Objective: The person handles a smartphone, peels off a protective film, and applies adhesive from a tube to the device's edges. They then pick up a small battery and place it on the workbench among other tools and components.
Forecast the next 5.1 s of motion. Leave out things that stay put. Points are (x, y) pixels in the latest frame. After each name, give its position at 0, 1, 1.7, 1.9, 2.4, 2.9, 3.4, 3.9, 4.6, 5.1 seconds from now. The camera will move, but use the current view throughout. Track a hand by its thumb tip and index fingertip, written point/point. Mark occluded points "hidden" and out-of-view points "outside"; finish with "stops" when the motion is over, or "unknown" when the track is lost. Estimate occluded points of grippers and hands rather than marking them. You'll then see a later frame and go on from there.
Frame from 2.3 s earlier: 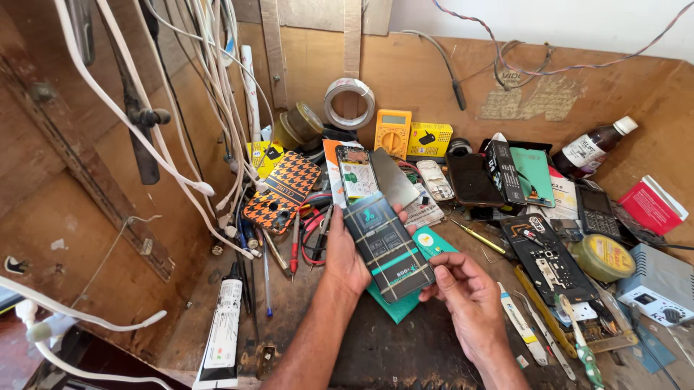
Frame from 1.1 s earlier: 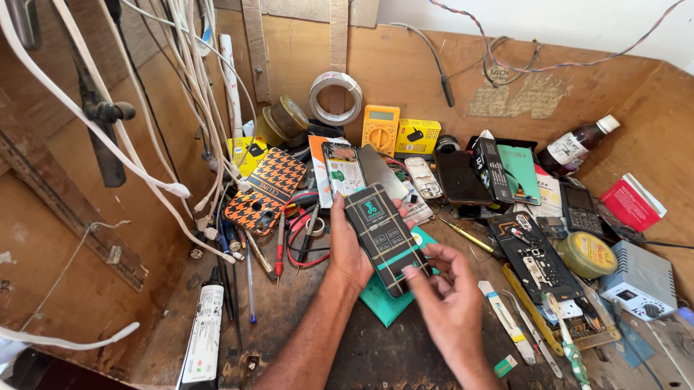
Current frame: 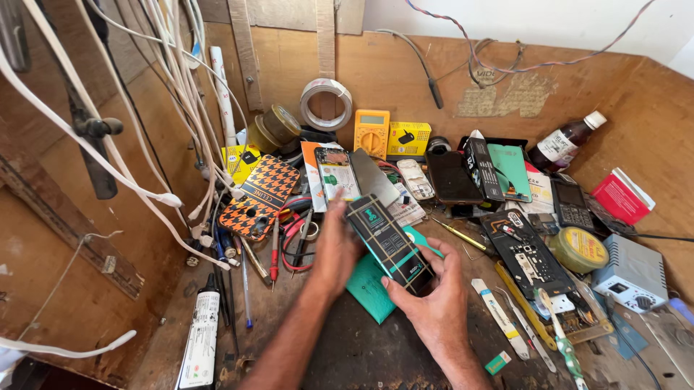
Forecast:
left hand: (337, 205)/(343, 186) (360, 237)/(350, 182) (364, 240)/(350, 185) (367, 241)/(351, 186) (362, 240)/(351, 188) (352, 219)/(331, 193) (356, 225)/(375, 219) (351, 222)/(372, 216) (344, 222)/(364, 214) (342, 225)/(363, 217)
right hand: (386, 281)/(429, 241) (391, 275)/(441, 242) (391, 276)/(441, 244) (391, 276)/(440, 244) (389, 276)/(439, 245) (393, 275)/(447, 246) (396, 271)/(437, 243) (442, 260)/(429, 255) (423, 275)/(421, 265) (415, 283)/(419, 266)

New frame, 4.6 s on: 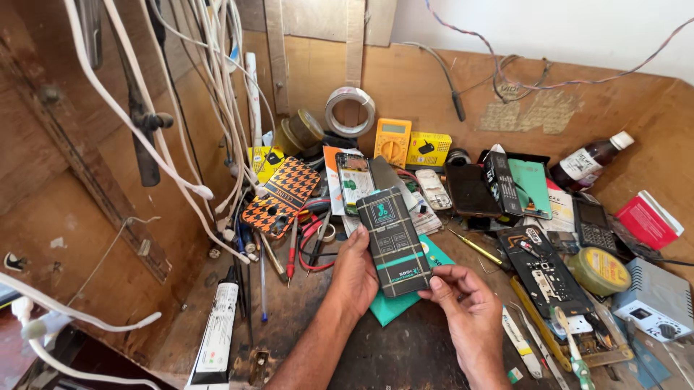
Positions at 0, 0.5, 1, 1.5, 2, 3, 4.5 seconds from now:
smartphone with printed film and rubber bands: (394, 242) (392, 245) (391, 246) (401, 252) (416, 259) (414, 255) (406, 248)
left hand: (360, 225)/(380, 219) (358, 228)/(379, 222) (357, 227)/(382, 223) (367, 230)/(392, 227) (390, 222)/(410, 234) (389, 236)/(411, 241) (376, 237)/(390, 228)
right hand: (435, 282)/(433, 273) (426, 289)/(431, 273) (427, 291)/(430, 277) (462, 255)/(432, 253) (447, 234)/(413, 237) (462, 237)/(424, 233) (447, 252)/(430, 239)

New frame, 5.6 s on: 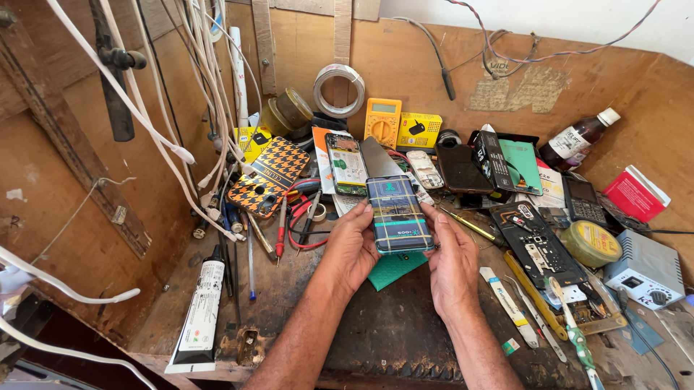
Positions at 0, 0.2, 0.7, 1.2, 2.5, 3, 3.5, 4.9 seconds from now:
smartphone with printed film and rubber bands: (399, 214) (398, 213) (396, 205) (397, 217) (376, 239) (385, 237) stops
white and black adhesive tube: (201, 309) (201, 309) (201, 309) (201, 309) (201, 309) (201, 309) (201, 309) (246, 293)
long black carton with white print: (492, 160) (492, 160) (492, 160) (492, 160) (492, 160) (495, 153) (490, 146) (507, 164)
left hand: (368, 205)/(382, 197) (368, 205)/(381, 194) (353, 190)/(384, 177) (346, 199)/(347, 185) (328, 207)/(330, 190) (362, 188)/(364, 170) (367, 168)/(374, 154) (263, 294)/(221, 246)
right hand: (443, 218)/(424, 206) (441, 216)/(424, 205) (385, 235)/(429, 200) (386, 245)/(442, 205) (378, 272)/(406, 215) (490, 164)/(508, 159) (485, 164)/(513, 172) (472, 172)/(476, 164)

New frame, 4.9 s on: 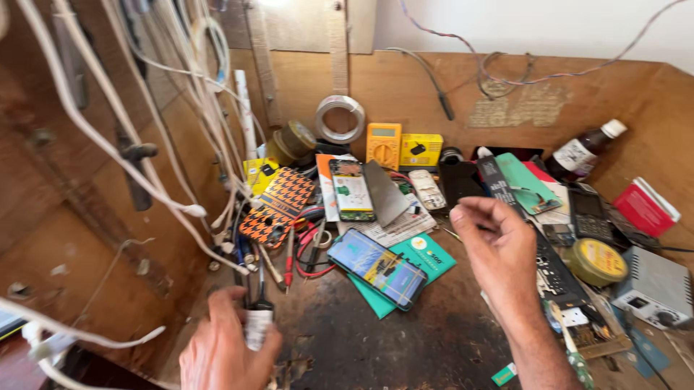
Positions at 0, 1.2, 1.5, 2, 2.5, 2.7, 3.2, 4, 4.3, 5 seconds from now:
smartphone with printed film and rubber bands: (377, 268) (377, 268) (377, 268) (377, 268) (377, 268) (377, 268) (374, 263) (367, 265) (369, 267) (361, 251)
white and black adhesive tube: (257, 327) (367, 281) (374, 284) (376, 299) (438, 271) (452, 269) (469, 286) (469, 286) (469, 286) (455, 271)
left hand: (271, 329)/(234, 286) (345, 239)/(350, 242) (346, 242)/(356, 234) (346, 247)/(349, 256) (335, 253)/(326, 256) (338, 254)/(323, 250) (326, 242)/(331, 245) (324, 239)/(370, 230) (330, 238)/(370, 232) (304, 227)/(362, 216)
right hand: (457, 213)/(462, 203) (361, 294)/(384, 279) (367, 300)/(375, 298) (367, 314)/(368, 318) (430, 287)/(449, 293) (437, 277)/(463, 272) (383, 300)/(415, 248) (392, 261)/(407, 232) (383, 268)/(387, 240) (447, 279)/(482, 265)

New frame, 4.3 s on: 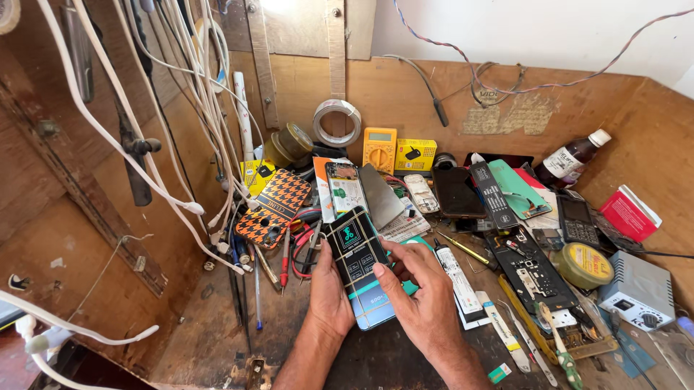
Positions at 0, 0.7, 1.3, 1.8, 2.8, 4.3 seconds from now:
smartphone with printed film and rubber bands: (362, 268) (353, 252) (350, 230) (339, 218) (342, 206) (335, 212)
white and black adhesive tube: (461, 286) (446, 272) (463, 264) (462, 235) (441, 233) (421, 270)
left hand: (323, 239)/(363, 234) (298, 227)/(356, 217) (306, 213)/(348, 201) (300, 197)/(348, 184) (296, 176)/(345, 164) (292, 187)/(340, 178)
right hand: (377, 268)/(381, 240) (439, 281)/(472, 266) (456, 270)/(464, 265) (473, 242)/(475, 240) (454, 227)/(440, 228) (395, 268)/(409, 244)

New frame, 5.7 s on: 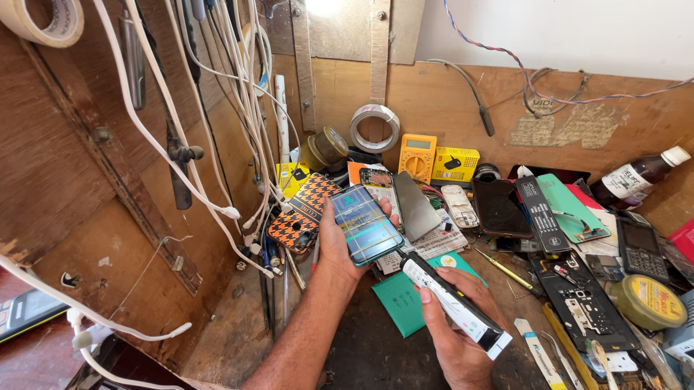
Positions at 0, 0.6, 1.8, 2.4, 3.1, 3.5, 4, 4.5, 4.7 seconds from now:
smartphone with printed film and rubber bands: (364, 224) (364, 224) (364, 226) (363, 226) (362, 226) (362, 228) (361, 228) (365, 235) (378, 243)
white and black adhesive tube: (453, 303) (450, 304) (448, 306) (446, 307) (451, 306) (435, 311) (461, 306) (505, 274) (506, 280)
left hand: (325, 200)/(372, 193) (323, 201)/(370, 196) (323, 202)/(369, 198) (324, 203)/(371, 199) (323, 204)/(369, 200) (323, 203)/(369, 200) (322, 204)/(368, 200) (322, 204)/(373, 203) (335, 207)/(386, 212)
right hand: (424, 294)/(442, 271) (422, 293)/(440, 272) (420, 293)/(438, 273) (420, 292)/(439, 274) (422, 293)/(442, 273) (411, 298)/(430, 278) (434, 294)/(452, 270) (538, 269)/(504, 261) (528, 271)/(504, 271)

